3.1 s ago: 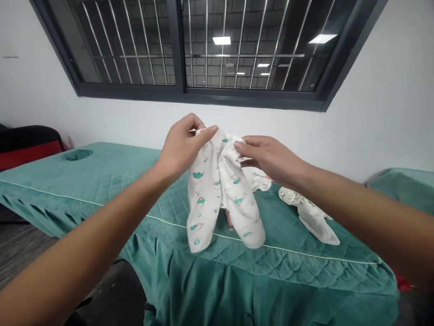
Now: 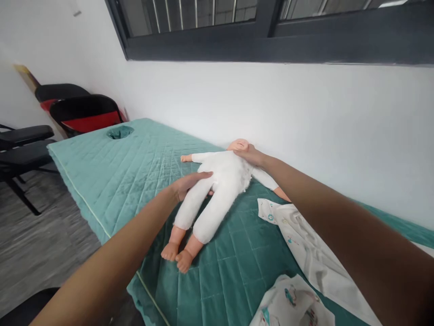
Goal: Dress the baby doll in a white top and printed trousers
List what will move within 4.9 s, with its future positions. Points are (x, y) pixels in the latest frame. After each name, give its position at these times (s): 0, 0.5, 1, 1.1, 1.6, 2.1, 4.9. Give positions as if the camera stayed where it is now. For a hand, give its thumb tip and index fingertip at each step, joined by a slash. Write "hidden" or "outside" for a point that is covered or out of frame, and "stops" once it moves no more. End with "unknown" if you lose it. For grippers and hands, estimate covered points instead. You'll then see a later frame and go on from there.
white trousers with teal print: (293, 306) (293, 306) (283, 315) (300, 306) outside outside hidden
white top with teal print: (319, 258) (319, 258) outside outside hidden hidden hidden
left hand: (215, 173)/(218, 183) (223, 208)/(218, 201) outside outside outside unknown
right hand: (232, 150)/(233, 148) (310, 188)/(304, 194) (422, 289)/(409, 277) outside/(430, 303) unknown

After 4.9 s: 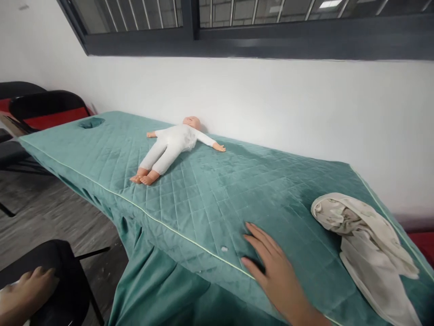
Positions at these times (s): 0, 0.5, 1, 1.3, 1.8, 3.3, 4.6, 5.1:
white wrap top with faint green print: (370, 254) (370, 254) (370, 254) (362, 253) (274, 217) (264, 205) (266, 213) (272, 213)
white trousers with green print: (347, 220) (347, 220) (347, 220) (351, 218) (256, 196) (251, 201) (392, 251) (400, 256)
right hand: (244, 255)/(240, 237) (253, 317)/outside outside/(394, 325) (350, 232)/(374, 218) (276, 200)/(271, 188) (258, 211)/(257, 201) (393, 237)/(415, 227) (301, 219)/(304, 197)

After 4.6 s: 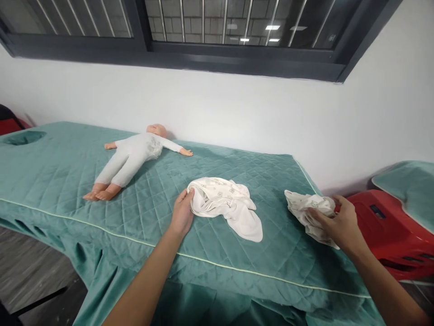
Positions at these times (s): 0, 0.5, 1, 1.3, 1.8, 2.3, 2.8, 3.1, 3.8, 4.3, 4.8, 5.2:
white wrap top with faint green print: (225, 204) (228, 203) (215, 185) (235, 169) (229, 185) (222, 199) (221, 195) (224, 189) (227, 184) stops
left hand: (195, 188)/(198, 185) (213, 186)/(214, 188) (201, 145)/(209, 140) (187, 132)/(202, 124) (185, 147)/(196, 141) (202, 169)/(203, 167) (211, 176)/(204, 166) (214, 171)/(209, 159) (219, 164)/(213, 159) (220, 172)/(213, 164) (215, 194)/(213, 196) (193, 179)/(194, 180)
right hand: (310, 203)/(322, 193) (247, 203)/(248, 185) (250, 141)/(234, 139) (277, 151)/(264, 144) (292, 169)/(279, 165) (247, 182)/(241, 173) (232, 178)/(239, 170) (237, 173)/(244, 165) (236, 168)/(244, 166) (231, 181)/(241, 174) (231, 213)/(238, 197) (232, 228)/(236, 208)

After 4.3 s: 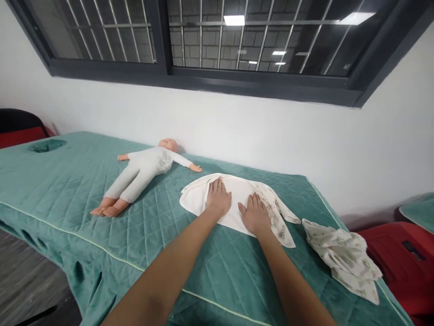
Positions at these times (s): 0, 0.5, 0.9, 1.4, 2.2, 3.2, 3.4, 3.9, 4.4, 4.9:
white wrap top with faint green print: (235, 205) (235, 205) (235, 205) (238, 206) (244, 204) stops
left hand: (230, 192)/(223, 182) (224, 218)/(222, 219) (202, 199)/(202, 200) (188, 191)/(187, 191) (177, 173)/(180, 169) (182, 170)/(184, 167) (182, 171)/(184, 168) (188, 175)/(192, 172) (210, 176)/(207, 182) (206, 178)/(205, 178)
right hand: (241, 203)/(251, 195) (242, 242)/(250, 223) (243, 262)/(248, 237) (210, 180)/(214, 177) (211, 186)/(209, 178) (222, 183)/(218, 181) (216, 184)/(215, 179) (214, 187)/(217, 179) stops

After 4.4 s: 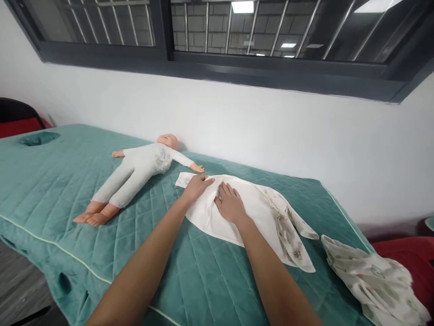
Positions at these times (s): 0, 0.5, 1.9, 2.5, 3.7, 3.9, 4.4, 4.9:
white wrap top with faint green print: (251, 211) (251, 212) (243, 211) (243, 213) (242, 211) (242, 211) (245, 212) (247, 211)
left hand: (213, 179)/(209, 186) (208, 181)/(207, 180) (292, 222)/(282, 216) (291, 215)/(287, 218) (274, 198)/(267, 190) (276, 195)/(266, 189) (272, 189)/(270, 187) (278, 189)/(274, 188)
right hand: (215, 196)/(220, 185) (217, 195)/(222, 184) (293, 197)/(288, 199) (288, 199)/(291, 197) (293, 213)/(295, 211) (292, 213)/(294, 212) (292, 213)/(290, 208) (293, 205)/(289, 199)

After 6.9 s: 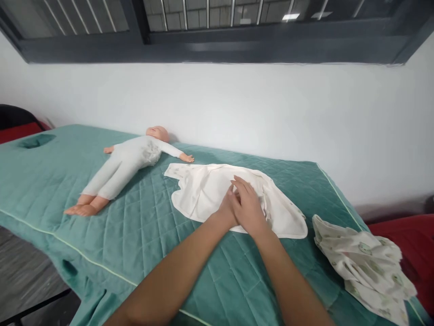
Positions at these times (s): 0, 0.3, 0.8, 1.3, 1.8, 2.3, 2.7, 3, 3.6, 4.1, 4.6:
baby doll with white cloth body: (131, 155) (131, 155) (131, 155) (138, 152) (165, 152) (236, 182) (235, 186) (236, 187) (251, 193) (257, 194) (258, 191)
white wrap top with faint green print: (231, 195) (231, 195) (231, 195) (231, 195) (231, 195) (231, 195) (231, 195) (203, 199) (204, 196) (203, 192) (205, 195)
left hand: (251, 202)/(260, 189) (222, 235)/(226, 215) (94, 184)/(103, 174) (110, 151)/(126, 158) (140, 148)/(161, 154) (217, 175)/(228, 179) (201, 164)/(200, 170) (203, 178)/(200, 175) (193, 169)/(193, 171) (188, 163)/(185, 168) (201, 172)/(199, 176)
right hand: (234, 192)/(229, 181) (223, 201)/(226, 187) (191, 208)/(199, 189) (152, 132)/(164, 133) (178, 119)/(194, 120) (238, 145)/(254, 145) (231, 146)/(236, 139) (201, 168)/(200, 163) (200, 167)/(210, 166) (203, 171)/(215, 170) (204, 173)/(212, 171)

